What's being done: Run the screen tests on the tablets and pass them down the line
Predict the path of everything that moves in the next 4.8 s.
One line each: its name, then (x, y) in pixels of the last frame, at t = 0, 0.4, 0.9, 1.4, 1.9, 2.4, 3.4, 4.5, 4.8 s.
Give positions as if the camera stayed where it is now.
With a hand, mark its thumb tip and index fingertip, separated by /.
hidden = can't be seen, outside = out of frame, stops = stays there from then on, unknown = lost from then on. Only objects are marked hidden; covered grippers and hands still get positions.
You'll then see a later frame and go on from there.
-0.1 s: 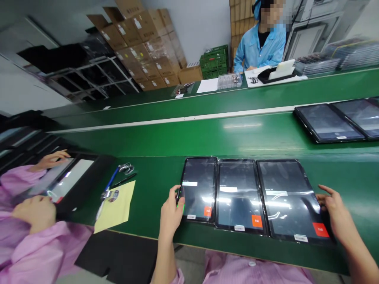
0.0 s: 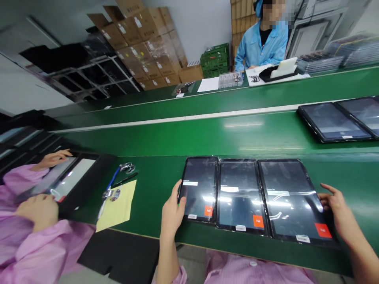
black tablet: (293, 199) (292, 199) (289, 198) (287, 198) stops
left hand: (182, 194)/(181, 183) (185, 198)/(179, 188) (225, 209)/(219, 206) (202, 188)/(202, 187) (216, 178)/(215, 162) (217, 178)/(210, 169) (205, 164)/(203, 160) (227, 147)/(220, 147) (233, 152)/(228, 156)

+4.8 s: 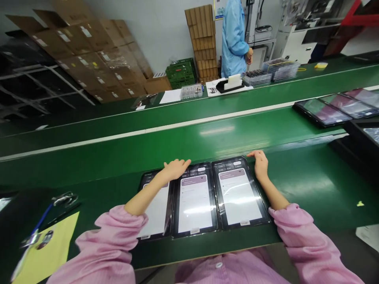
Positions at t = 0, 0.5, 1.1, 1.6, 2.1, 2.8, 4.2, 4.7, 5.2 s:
left hand: (190, 160)/(188, 164) (207, 156)/(206, 164) (209, 161)/(211, 160) (199, 165)/(200, 155) (161, 182)/(168, 175) (161, 190)/(165, 175) (139, 210)/(147, 195) (154, 203)/(158, 191) (174, 177)/(177, 164)
right hand: (256, 151)/(245, 153) (247, 151)/(241, 156) (254, 149)/(239, 154) (254, 153)/(244, 156) (255, 152)/(246, 156) (259, 154)/(251, 157) (215, 208)/(211, 188) (232, 197)/(233, 184) (257, 179)/(257, 169)

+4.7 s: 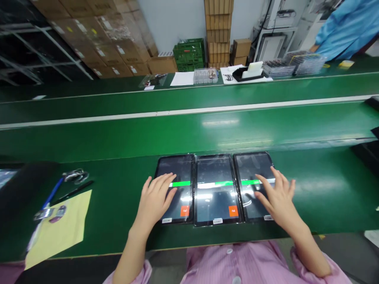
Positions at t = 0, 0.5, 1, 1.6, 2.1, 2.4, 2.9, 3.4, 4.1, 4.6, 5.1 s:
black tablet: (175, 189) (175, 189) (175, 189) (172, 194) (171, 192) (171, 192) (171, 192) (171, 192) (169, 193) stops
left hand: (174, 188)/(176, 176) (191, 164)/(194, 151) (191, 169)/(191, 157) (191, 165)/(191, 159) (198, 158)/(202, 151) (226, 171)/(236, 159) (224, 172)/(229, 166) (206, 174)/(207, 159) (148, 209)/(146, 210) (146, 211)/(141, 207) (199, 225)/(194, 216)
right hand: (254, 189)/(254, 177) (282, 174)/(279, 164) (274, 168)/(274, 168) (273, 167)/(271, 163) (273, 165)/(270, 163) (273, 165)/(270, 163) (273, 166)/(270, 163) (273, 166)/(271, 163) (271, 184)/(269, 175) (245, 218)/(243, 209) (245, 219)/(243, 208)

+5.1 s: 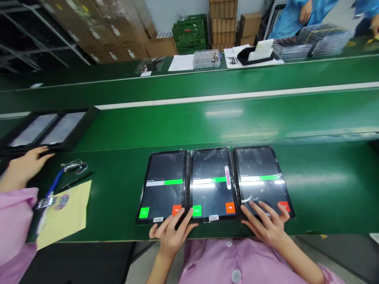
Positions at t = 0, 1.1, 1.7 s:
left hand: (196, 219)/(191, 210) (161, 219)/(138, 220) (192, 224)/(200, 226)
right hand: (243, 216)/(241, 206) (247, 216)/(250, 207) (246, 216)/(253, 206)

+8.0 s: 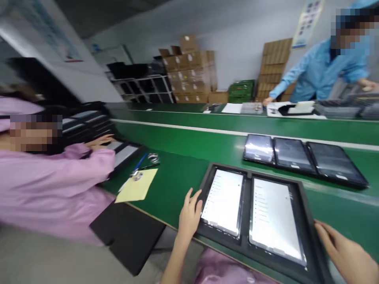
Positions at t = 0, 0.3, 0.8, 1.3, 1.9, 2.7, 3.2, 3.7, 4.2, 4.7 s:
left hand: (196, 200)/(199, 191) (204, 201)/(205, 192) (213, 213)/(209, 191) (212, 212)/(208, 191) (214, 203)/(212, 187) (217, 199)/(219, 191) (244, 190)/(238, 189) (240, 186)/(235, 186) (234, 178)/(237, 178) (243, 171)/(246, 174)
right hand: (317, 227)/(313, 226) (270, 220)/(266, 206) (290, 221)/(277, 222) (270, 226)/(263, 216) (276, 216)/(271, 212) (284, 212)/(280, 214) (272, 190)/(272, 181) (275, 191)/(274, 184) (292, 186)/(282, 190) (290, 182)/(290, 187)

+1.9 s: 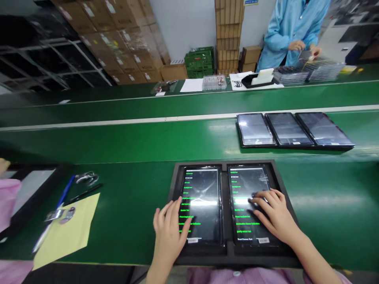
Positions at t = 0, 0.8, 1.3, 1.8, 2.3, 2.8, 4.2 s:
left hand: (188, 216)/(182, 197) (191, 210)/(192, 199) (220, 186)/(214, 186) (216, 184)/(211, 184) (207, 177)/(211, 174) (216, 165)/(220, 166) (208, 183)/(217, 166)
right hand: (256, 207)/(251, 202) (263, 201)/(259, 201) (248, 177)/(247, 167) (251, 177)/(249, 169) (265, 167)/(257, 173) (263, 162)/(263, 167) (251, 190)/(258, 166)

